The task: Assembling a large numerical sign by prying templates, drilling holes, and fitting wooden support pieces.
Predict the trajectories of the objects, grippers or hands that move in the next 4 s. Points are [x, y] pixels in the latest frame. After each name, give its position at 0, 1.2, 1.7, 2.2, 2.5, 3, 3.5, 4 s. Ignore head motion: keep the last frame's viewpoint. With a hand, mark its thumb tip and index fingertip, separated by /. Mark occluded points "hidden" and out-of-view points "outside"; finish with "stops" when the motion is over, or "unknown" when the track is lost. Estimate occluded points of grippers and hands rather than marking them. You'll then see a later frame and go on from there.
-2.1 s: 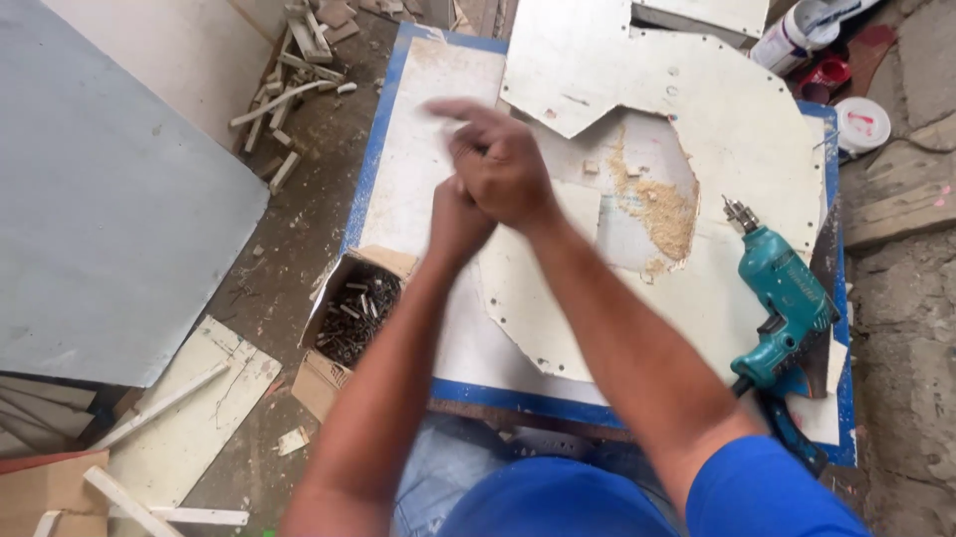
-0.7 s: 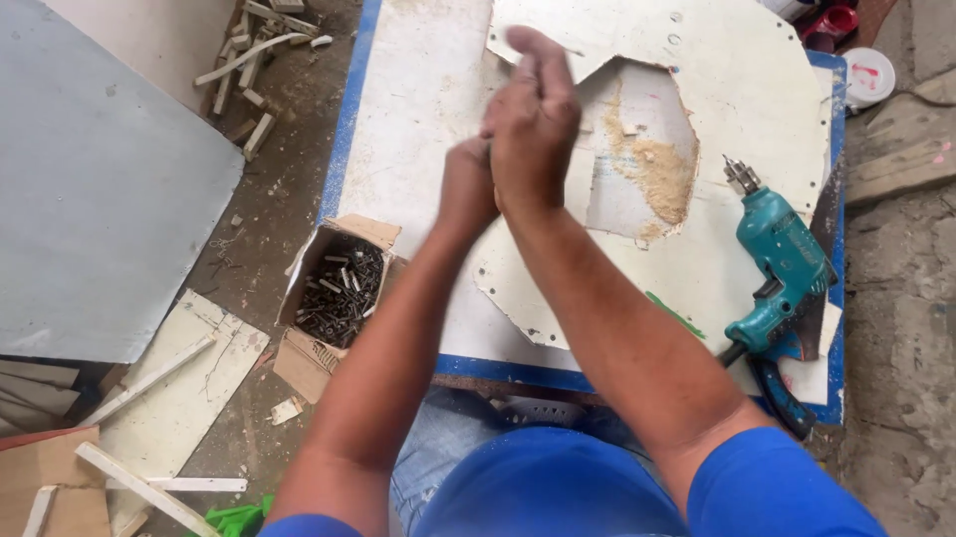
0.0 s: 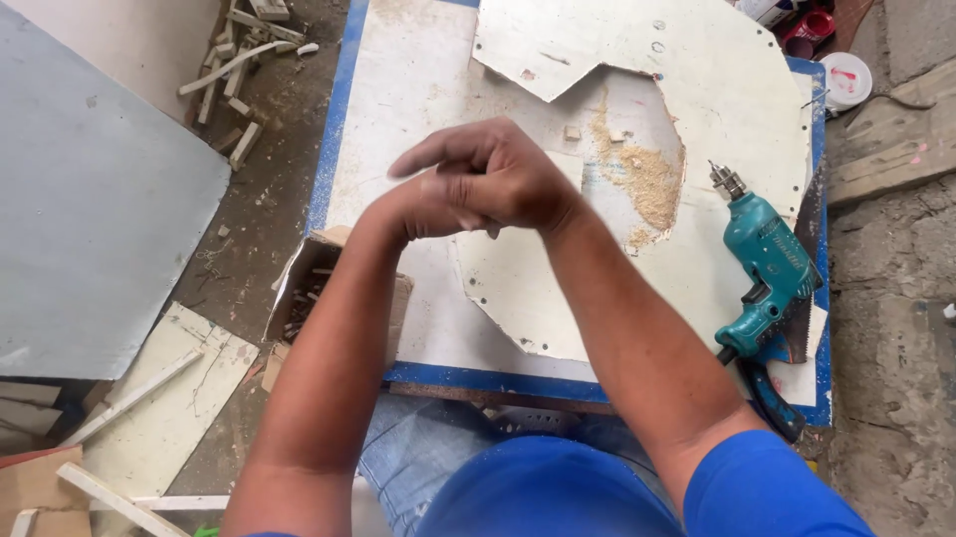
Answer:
green-handled screwdriver: hidden hidden hidden hidden hidden [499, 122] [503, 138] [501, 153]
left hand: [485, 184]/[480, 196] [472, 168]/[470, 177] [505, 177]/[499, 168] [491, 140]/[505, 135] [509, 156]/[518, 154] [510, 137]/[511, 126] [504, 148]/[496, 155] [505, 160]/[498, 160]
right hand: [423, 184]/[397, 170] [409, 125]/[377, 105] [432, 150]/[387, 116] [417, 178]/[381, 142] [466, 91]/[443, 55] [700, 374]/[724, 354] [736, 376]/[753, 353] [759, 373]/[767, 350]

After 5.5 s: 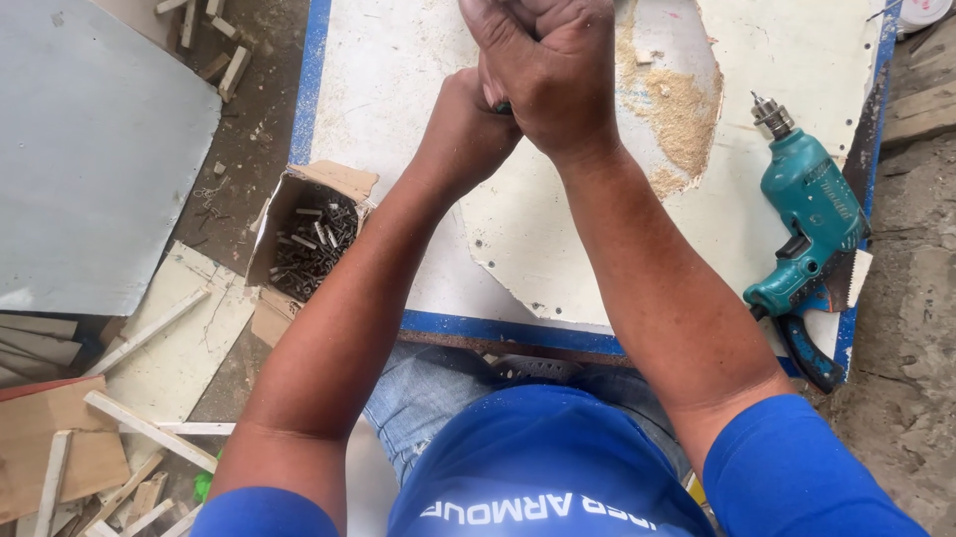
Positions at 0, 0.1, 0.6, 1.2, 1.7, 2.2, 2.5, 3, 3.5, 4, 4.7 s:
left hand: [511, 110]/[486, 116] [504, 115]/[485, 121] [500, 106]/[475, 130] [500, 129]/[505, 142] [509, 142]/[522, 155] [470, 98]/[479, 121] [468, 95]/[469, 109] [477, 85]/[486, 115] [477, 98]/[504, 141] [491, 93]/[497, 100] [484, 93]/[476, 115]
right hand: outside/[502, 76] outside/[481, 73] outside/[466, 30] [410, 61]/[365, 27] [391, 92]/[341, 62] [402, 103]/[349, 72] outside outside outside [458, 11]/outside [418, 174]/[356, 133]

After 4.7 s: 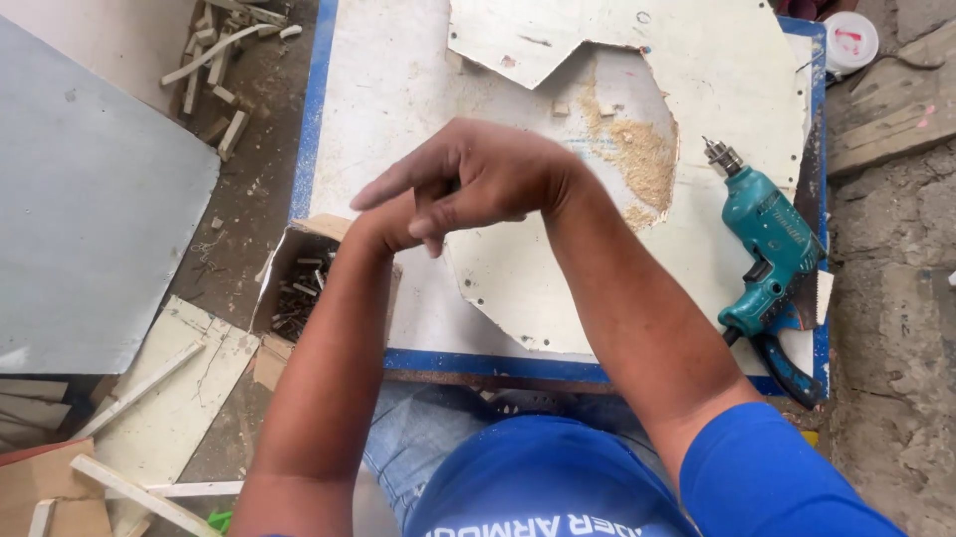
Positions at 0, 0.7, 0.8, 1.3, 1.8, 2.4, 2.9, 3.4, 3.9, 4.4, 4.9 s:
left hand: [469, 158]/[462, 177] [414, 233]/[406, 250] [405, 240]/[398, 257] [391, 254]/[382, 272] [464, 158]/[452, 181] [449, 149]/[462, 172] [450, 158]/[459, 176] [449, 171]/[448, 179] [464, 187]/[454, 207] [471, 132]/[468, 141] [505, 182]/[513, 184]
right hand: [414, 237]/[358, 204] [444, 59]/[429, 29] [400, 88]/[378, 61] [396, 100]/[360, 80] [419, 100]/[382, 79] [385, 121]/[358, 97] [429, 92]/[390, 68] [448, 103]/[423, 71] [395, 187]/[345, 139] [387, 194]/[322, 133] [412, 169]/[348, 139]

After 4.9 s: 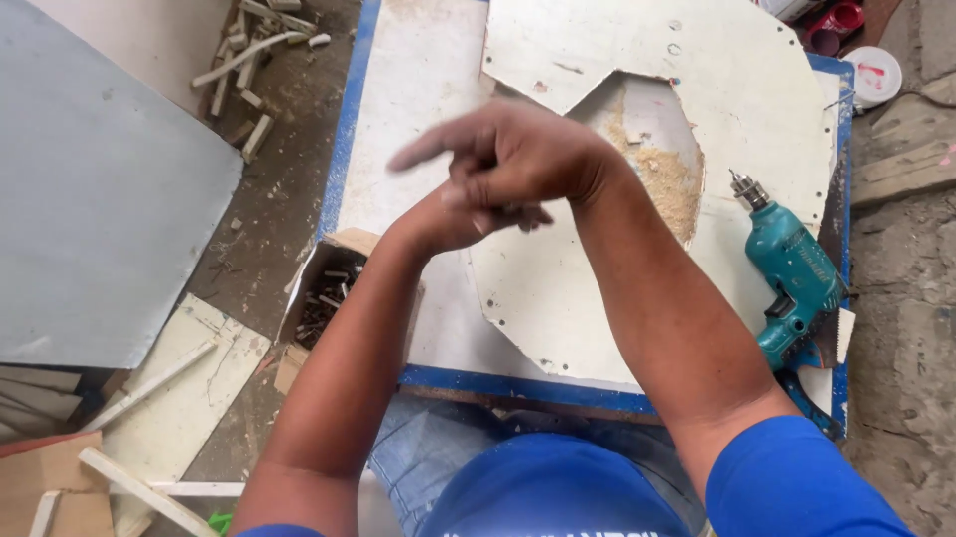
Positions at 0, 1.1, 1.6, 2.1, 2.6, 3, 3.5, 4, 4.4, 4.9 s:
left hand: [535, 210]/[543, 213] [487, 207]/[475, 222] [483, 210]/[475, 221] [484, 187]/[473, 191] [476, 186]/[465, 191] [487, 165]/[479, 170] [505, 203]/[497, 210] [500, 194]/[495, 204] [506, 204]/[485, 205] [494, 194]/[484, 202]
right hand: [452, 198]/[392, 167] [453, 219]/[404, 183] [461, 202]/[408, 183] [421, 171]/[376, 133] [427, 153]/[392, 135] [504, 98]/[493, 71] [530, 105]/[515, 66] [514, 108]/[503, 66] [458, 216]/[401, 191] [434, 215]/[388, 177]

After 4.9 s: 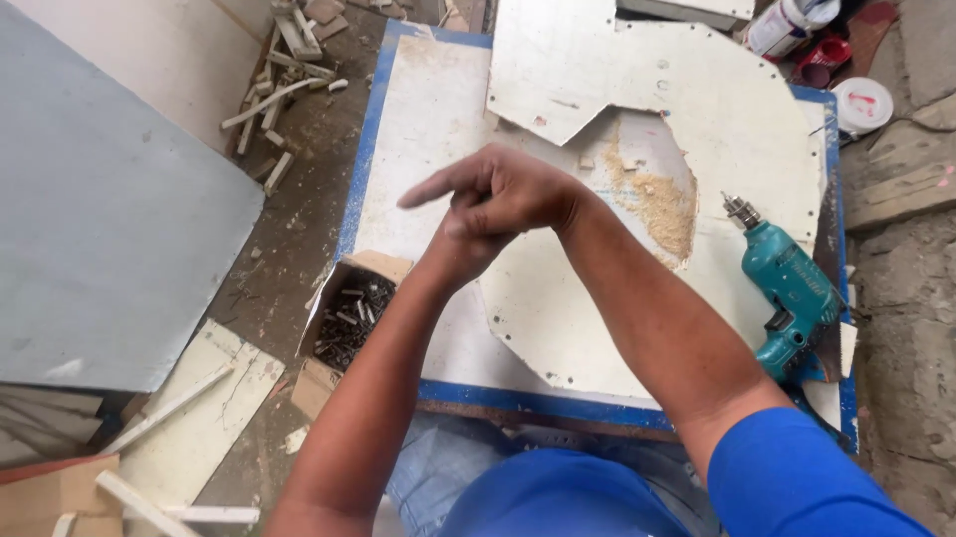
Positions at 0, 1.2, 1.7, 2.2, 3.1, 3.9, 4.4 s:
left hand: [502, 214]/[493, 221] [461, 255]/[457, 259] [496, 253]/[488, 261] [510, 228]/[499, 239] [506, 213]/[495, 240] [501, 218]/[488, 226] [477, 205]/[475, 217]
right hand: [447, 229]/[406, 195] [419, 197]/[383, 171] [408, 207]/[373, 197] [446, 214]/[406, 175] [507, 147]/[482, 134] [435, 216]/[405, 203] [451, 160]/[428, 161]

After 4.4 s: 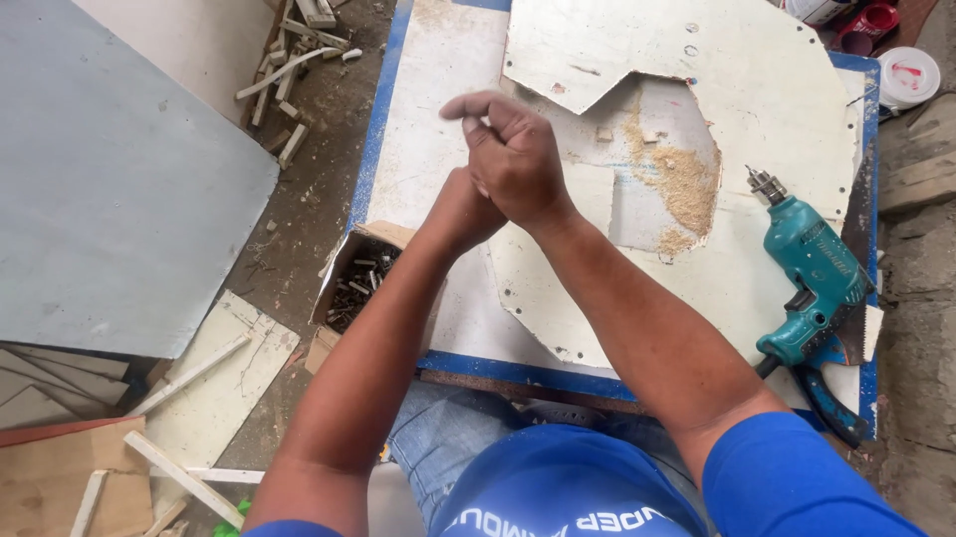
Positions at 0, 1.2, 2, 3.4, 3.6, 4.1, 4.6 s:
green-handled screwdriver: hidden [486, 213] [490, 218] [486, 217] [490, 216] [500, 214] [512, 212]
left hand: [493, 171]/[490, 184] [496, 216]/[492, 227] [487, 219]/[485, 233] [480, 223]/[481, 240] [480, 223]/[479, 239] [481, 228]/[481, 228] [483, 200]/[483, 197]
right hand: [467, 119]/[444, 120] [445, 145]/[412, 113] [457, 131]/[433, 128] [434, 153]/[406, 150] [439, 140]/[412, 138] [441, 138]/[414, 127] [564, 217]/[545, 169]

